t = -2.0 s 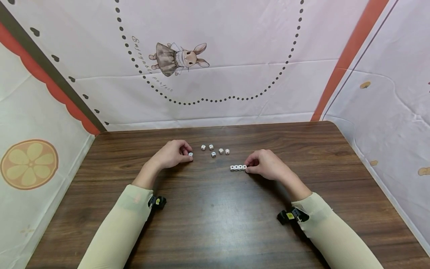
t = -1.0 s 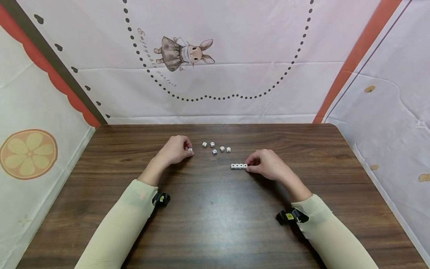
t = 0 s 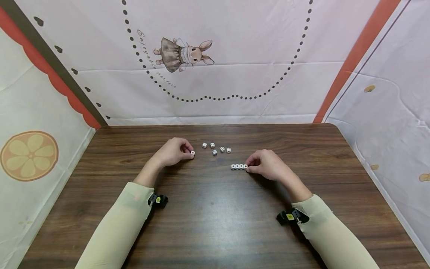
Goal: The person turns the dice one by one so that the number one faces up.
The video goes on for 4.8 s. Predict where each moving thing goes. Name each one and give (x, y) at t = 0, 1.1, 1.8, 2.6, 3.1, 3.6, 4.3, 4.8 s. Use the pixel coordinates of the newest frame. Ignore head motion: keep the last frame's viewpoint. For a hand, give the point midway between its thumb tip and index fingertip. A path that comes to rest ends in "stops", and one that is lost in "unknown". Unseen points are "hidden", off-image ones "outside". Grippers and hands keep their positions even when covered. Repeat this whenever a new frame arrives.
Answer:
small white die: (193, 153) (192, 153) (193, 154) (211, 162) (223, 165) (228, 167) stops
left hand: (190, 155) (189, 155) (190, 156) (208, 164) (219, 168) (224, 169) (226, 170) (221, 164)

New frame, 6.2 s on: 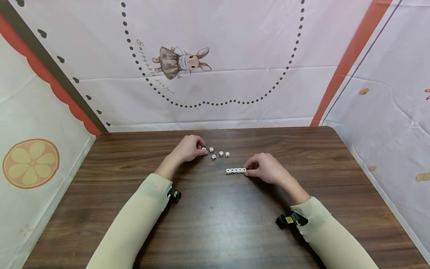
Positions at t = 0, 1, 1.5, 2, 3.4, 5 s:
small white die: (204, 149) (195, 150) (192, 152) stops
left hand: (203, 150) (193, 151) (188, 154) (191, 153) stops

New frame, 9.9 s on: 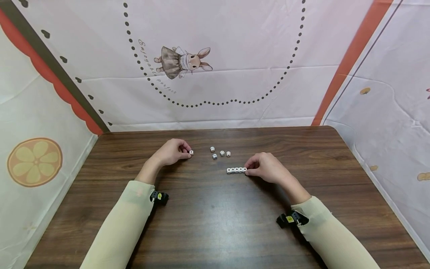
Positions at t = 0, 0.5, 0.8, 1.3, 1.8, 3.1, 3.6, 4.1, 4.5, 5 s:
small white die: (191, 152) (194, 155) (196, 157) (204, 162) (213, 165) (224, 170) stops
left hand: (187, 155) (189, 157) (192, 159) (201, 164) (210, 168) (219, 172) (220, 173) (220, 173) (221, 173) (218, 170)

